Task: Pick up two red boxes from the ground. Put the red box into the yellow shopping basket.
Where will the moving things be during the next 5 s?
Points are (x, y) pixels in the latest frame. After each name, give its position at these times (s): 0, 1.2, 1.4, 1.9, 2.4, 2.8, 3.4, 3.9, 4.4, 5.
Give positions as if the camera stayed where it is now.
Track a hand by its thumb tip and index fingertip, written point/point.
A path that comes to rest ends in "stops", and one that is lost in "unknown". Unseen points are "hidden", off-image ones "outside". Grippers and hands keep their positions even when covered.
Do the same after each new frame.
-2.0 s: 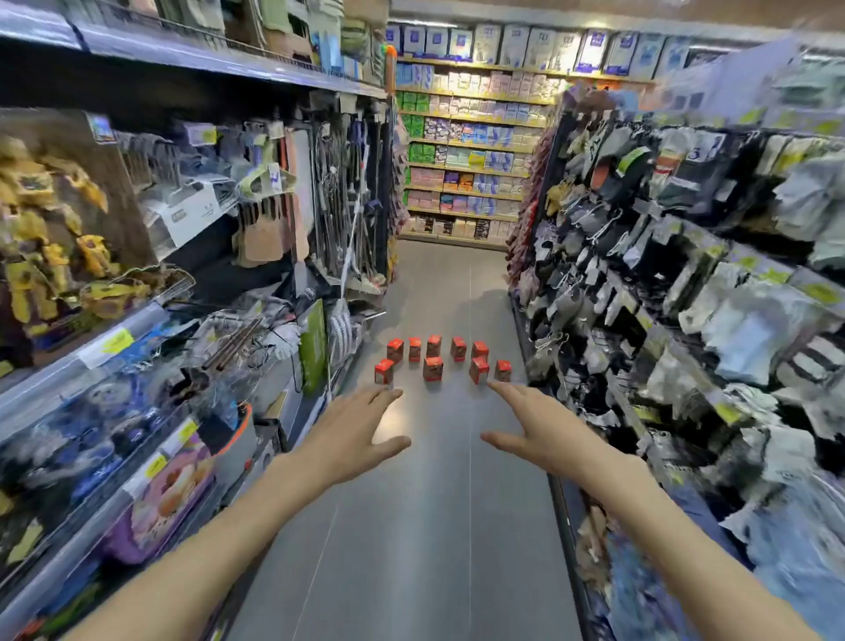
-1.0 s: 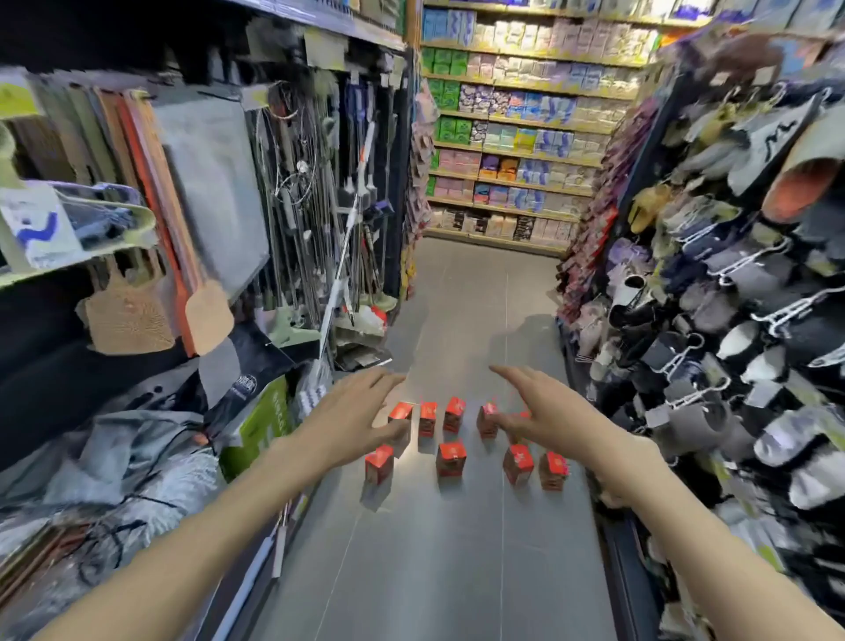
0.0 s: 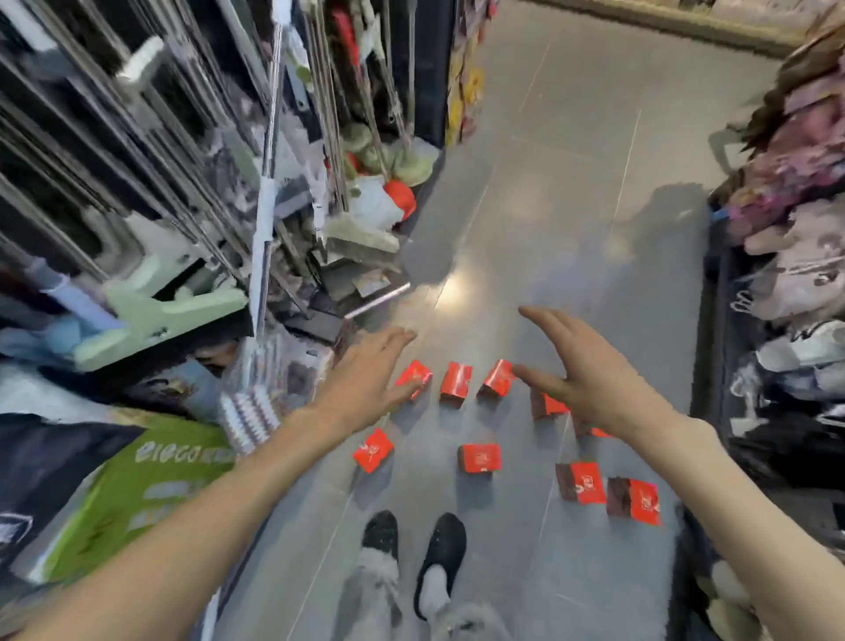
red box: (374, 451) (397, 443) (399, 446) (392, 409) (309, 246) outside hidden hidden hidden hidden
red box: (479, 459) (473, 458) (477, 464) (478, 418) (469, 236) (128, 148) hidden hidden hidden hidden
left hand: (422, 378)/(411, 335) (401, 455)/(393, 422) (403, 459)/(396, 426) (400, 425)/(392, 387) (320, 272)/(273, 193) outside unknown
right hand: (512, 366)/(522, 310) (463, 453)/(470, 427) (473, 471)/(475, 438) (469, 425)/(480, 393) (466, 246)/(485, 171) outside unknown

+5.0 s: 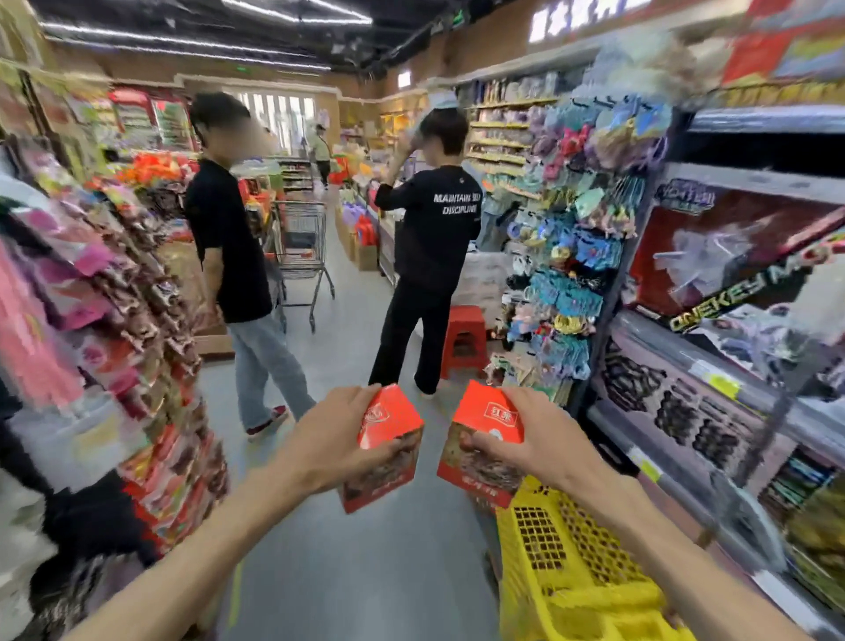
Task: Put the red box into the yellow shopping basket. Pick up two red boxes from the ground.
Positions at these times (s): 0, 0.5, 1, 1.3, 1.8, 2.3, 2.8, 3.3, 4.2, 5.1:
red box: (384, 445) (484, 346) (559, 385) (575, 432) (556, 505) (555, 508) (556, 503) (560, 485) hidden hidden
red box: (482, 443) (540, 358) (600, 395) (607, 439) (579, 509) (569, 524) (565, 524) (573, 507) hidden hidden
left hand: (407, 438)/(384, 380) (490, 346)/(494, 320) (557, 386)/(579, 376) (561, 437)/(588, 432) (532, 501)/(559, 502) (537, 503)/(566, 501) (544, 503)/(569, 496) (550, 490)/(576, 482) outside unknown
right hand: (473, 435)/(496, 388) (531, 349)/(561, 337) (591, 385)/(635, 394) (595, 427)/(635, 453) (567, 495)/(592, 521) (556, 522)/(586, 529) (555, 524)/(584, 526) (564, 505)/(593, 514) outside unknown

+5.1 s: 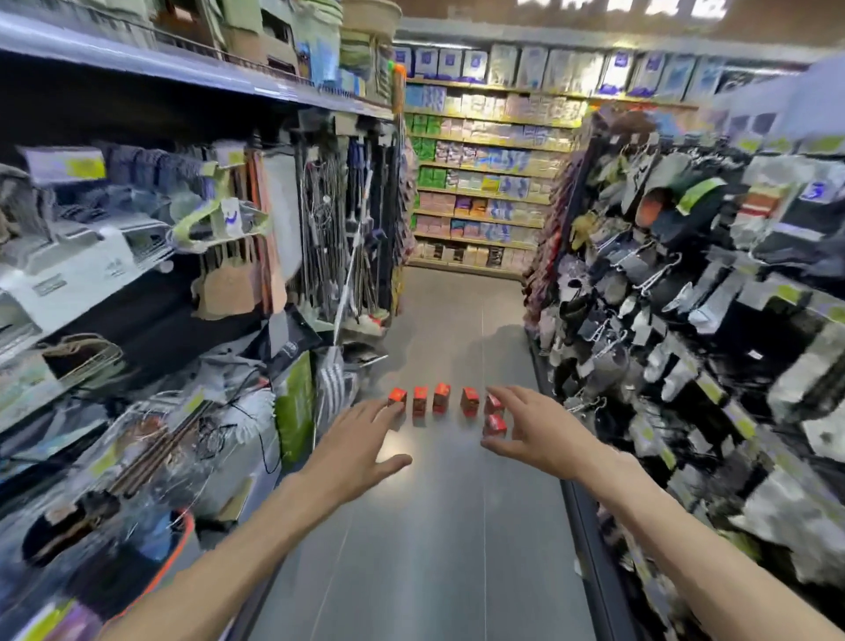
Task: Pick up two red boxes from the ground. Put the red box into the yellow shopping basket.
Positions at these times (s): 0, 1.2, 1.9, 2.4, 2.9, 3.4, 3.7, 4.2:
red box: (397, 399) (397, 399) (397, 399) (397, 399) (398, 390) (391, 392) (389, 362) (378, 274)
red box: (420, 400) (420, 400) (420, 400) (420, 400) (420, 400) (418, 396) (411, 358) (399, 262)
left hand: (411, 455)/(402, 400) (418, 265)/(411, 255) (409, 312)/(401, 308) (402, 385)/(389, 379) (400, 388)/(393, 380) (396, 388)/(387, 383) (393, 358)/(385, 352) (384, 270)/(372, 264)
right hand: (482, 440)/(488, 385) (437, 257)/(440, 246) (424, 297)/(428, 294) (412, 365)/(416, 363) (414, 371)/(421, 371) (409, 387)/(422, 388) (405, 348)/(412, 349) (397, 251)/(399, 254)

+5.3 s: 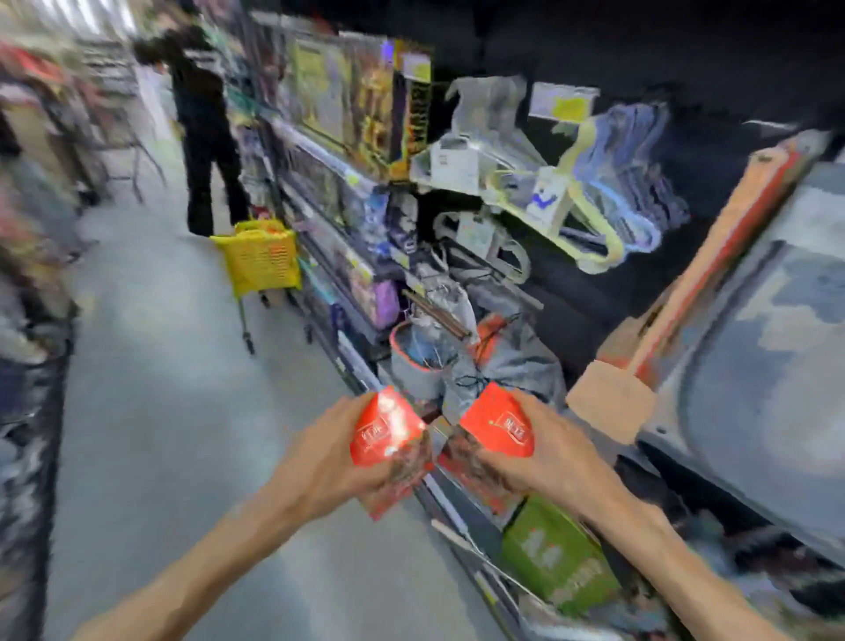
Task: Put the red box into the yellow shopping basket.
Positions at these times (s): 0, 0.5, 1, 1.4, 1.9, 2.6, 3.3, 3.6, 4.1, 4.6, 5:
red box: (392, 447) (109, 327) (56, 227) (35, 175) (82, 138) (197, 128) (253, 190) (256, 219) (255, 231) (254, 244) (256, 253)
red box: (487, 444) (200, 298) (133, 201) (97, 160) (120, 129) (215, 127) (261, 193) (273, 235) (278, 258) (283, 272) (286, 275)
left hand: (409, 463)/(386, 398) (109, 315)/(88, 276) (56, 208)/(29, 184) (31, 158)/(10, 139) (77, 123)/(70, 108) (186, 114)/(199, 109) (239, 174)/(259, 172) (244, 203)/(263, 203) (246, 215)/(264, 214) (245, 229)/(263, 225) (244, 235)/(263, 234)
right hand: (476, 454)/(494, 396) (178, 293)/(195, 250) (114, 189)/(123, 166) (78, 145)/(91, 131) (104, 114)/(117, 103) (197, 112)/(215, 107) (246, 167)/(267, 175) (256, 213)/(275, 218) (263, 239)/(280, 238) (267, 255)/(284, 251) (265, 250)/(281, 244)

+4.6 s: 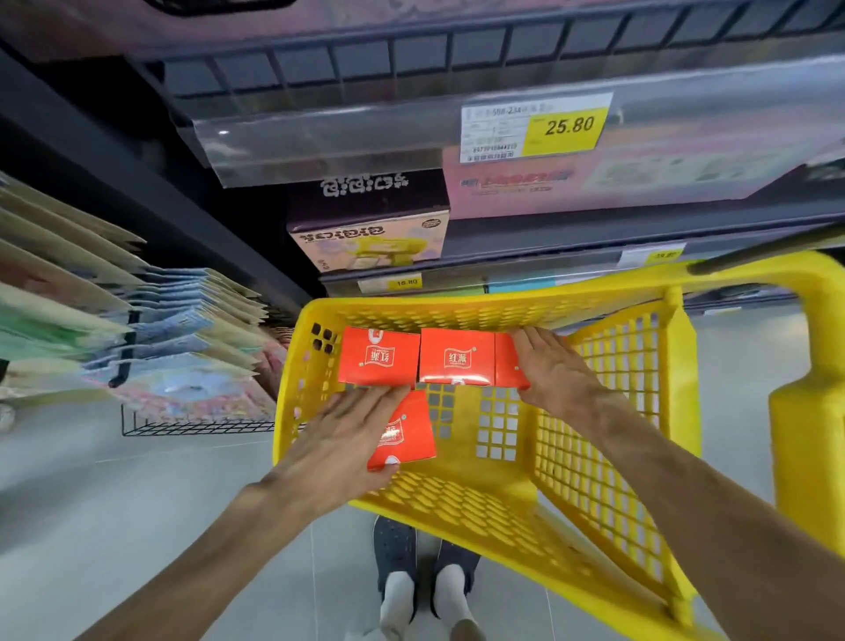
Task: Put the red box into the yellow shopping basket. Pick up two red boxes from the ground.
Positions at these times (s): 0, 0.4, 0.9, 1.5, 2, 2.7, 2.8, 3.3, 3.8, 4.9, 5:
red box: (405, 430) (396, 424) (394, 415) (394, 415) hidden hidden hidden hidden hidden hidden hidden
red box: (510, 359) (532, 353) (532, 353) (532, 353) hidden hidden hidden hidden hidden hidden hidden
left hand: (401, 466)/(406, 380) (372, 465)/(395, 390) (375, 460)/(392, 394) unknown
right hand: (521, 397)/(511, 332) (515, 400)/(511, 334) (519, 409)/(516, 352) unknown

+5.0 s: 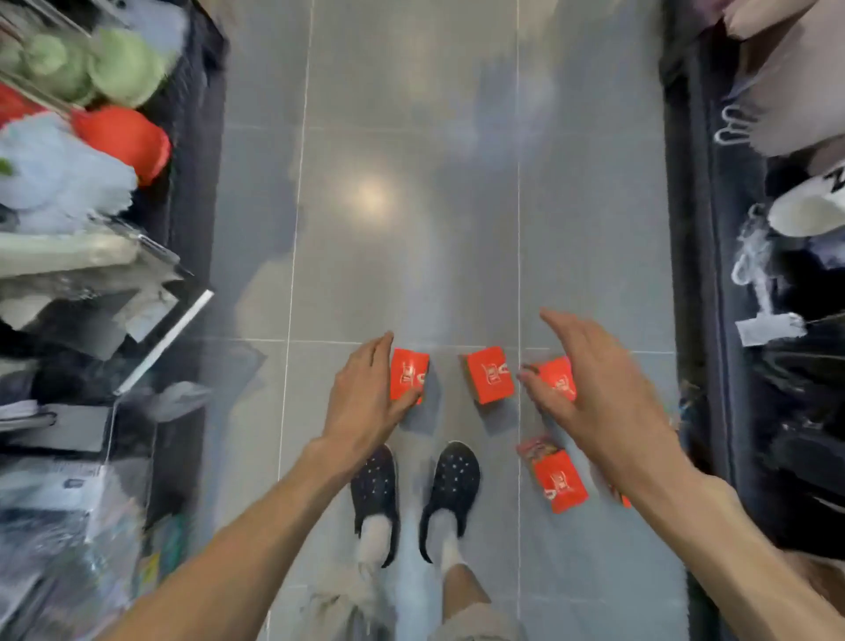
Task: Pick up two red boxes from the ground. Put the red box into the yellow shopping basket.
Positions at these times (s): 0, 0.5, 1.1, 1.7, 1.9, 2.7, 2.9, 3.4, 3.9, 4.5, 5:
red box: (409, 377) (412, 370) (385, 408) (340, 361) (253, 303) hidden hidden hidden hidden hidden hidden
red box: (487, 375) (487, 375) (482, 379) (470, 333) (445, 259) hidden hidden hidden hidden hidden hidden
left hand: (421, 383)/(383, 335) (430, 385)/(395, 364) (392, 428)/(369, 389) (350, 382)/(313, 334) (244, 337)/(175, 248) unknown
right hand: (528, 373)/(550, 316) (476, 397)/(487, 366) (462, 386)/(495, 362) (443, 340)/(479, 296) (400, 267)/(451, 163) unknown

